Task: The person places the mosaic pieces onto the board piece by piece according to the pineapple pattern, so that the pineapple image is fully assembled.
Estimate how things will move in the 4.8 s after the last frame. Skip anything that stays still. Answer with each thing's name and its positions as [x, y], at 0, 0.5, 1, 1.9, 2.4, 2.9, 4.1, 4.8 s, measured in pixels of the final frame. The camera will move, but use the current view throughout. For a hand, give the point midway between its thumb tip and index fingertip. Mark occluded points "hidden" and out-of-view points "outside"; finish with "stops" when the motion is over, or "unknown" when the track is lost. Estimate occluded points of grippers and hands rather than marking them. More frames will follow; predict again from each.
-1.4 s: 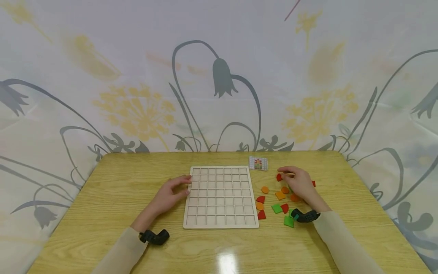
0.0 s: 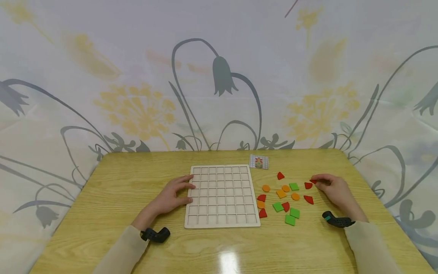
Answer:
red triangle tile: [313, 181] [320, 180] [312, 172] [229, 173] [221, 176] stops
right hand: [314, 179] [315, 180] [308, 171] [231, 174] [222, 174] [221, 176] [225, 173] [265, 181]

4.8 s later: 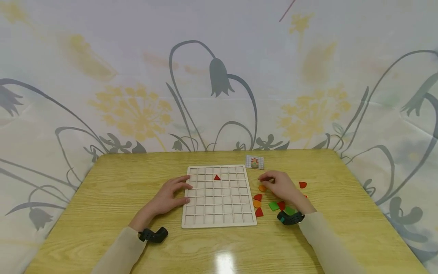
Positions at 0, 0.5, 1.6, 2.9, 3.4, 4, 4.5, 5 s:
orange square tile: [276, 193] [276, 194] [256, 185] [218, 185] stops
right hand: [261, 181] [276, 191] [255, 185] [219, 185] [219, 185] [226, 177] [273, 171] [286, 177]

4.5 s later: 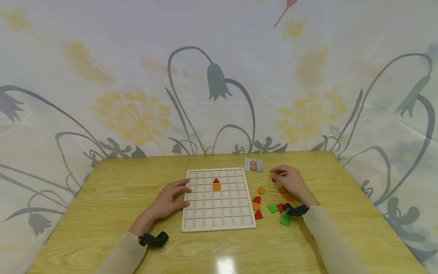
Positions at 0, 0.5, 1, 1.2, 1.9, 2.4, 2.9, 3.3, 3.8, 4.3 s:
red quarter-circle tile: [275, 178] [275, 178] [274, 176] [274, 177] [265, 173] [236, 181] [224, 186] stops
right hand: [272, 173] [285, 179] [274, 176] [276, 177] [268, 170] [238, 178] [226, 183] [226, 185] [231, 178] [271, 169]

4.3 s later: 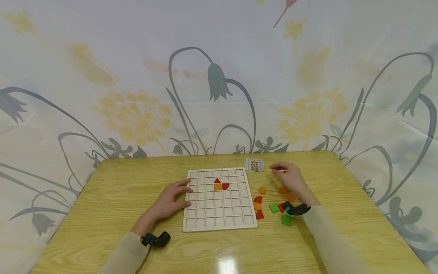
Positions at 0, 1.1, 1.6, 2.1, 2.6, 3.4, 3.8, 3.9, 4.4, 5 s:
red quarter-circle tile: hidden [302, 186] [303, 184] [279, 179] [237, 181] [211, 184] stops
right hand: [272, 168] [302, 185] [304, 182] [280, 179] [238, 181] [214, 182] stops

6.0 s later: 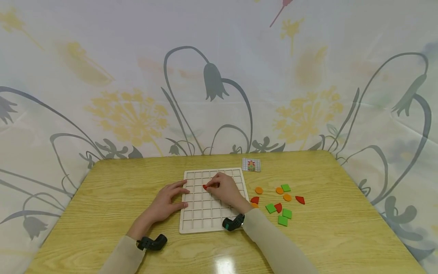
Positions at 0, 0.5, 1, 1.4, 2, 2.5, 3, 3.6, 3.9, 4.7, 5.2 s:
orange circle tile: [259, 190] [259, 190] [259, 190] [259, 190] [259, 191] [261, 188] [256, 184] [223, 195] [216, 196] stops
right hand: [208, 188] [210, 181] [230, 172] [259, 180] [258, 190] [261, 187] [255, 183] [224, 195] [218, 198] [218, 196] [243, 186]

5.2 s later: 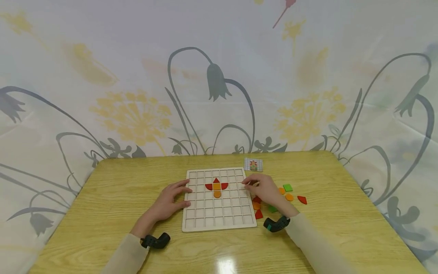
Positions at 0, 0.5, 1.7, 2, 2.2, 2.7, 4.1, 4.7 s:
red quarter-circle tile: [302, 199] [302, 199] [302, 198] [303, 193] [301, 187] [265, 194] [226, 193] [225, 194]
right hand: [245, 185] [286, 183] [301, 197] [301, 194] [298, 187] [266, 192] [229, 192] [228, 194]

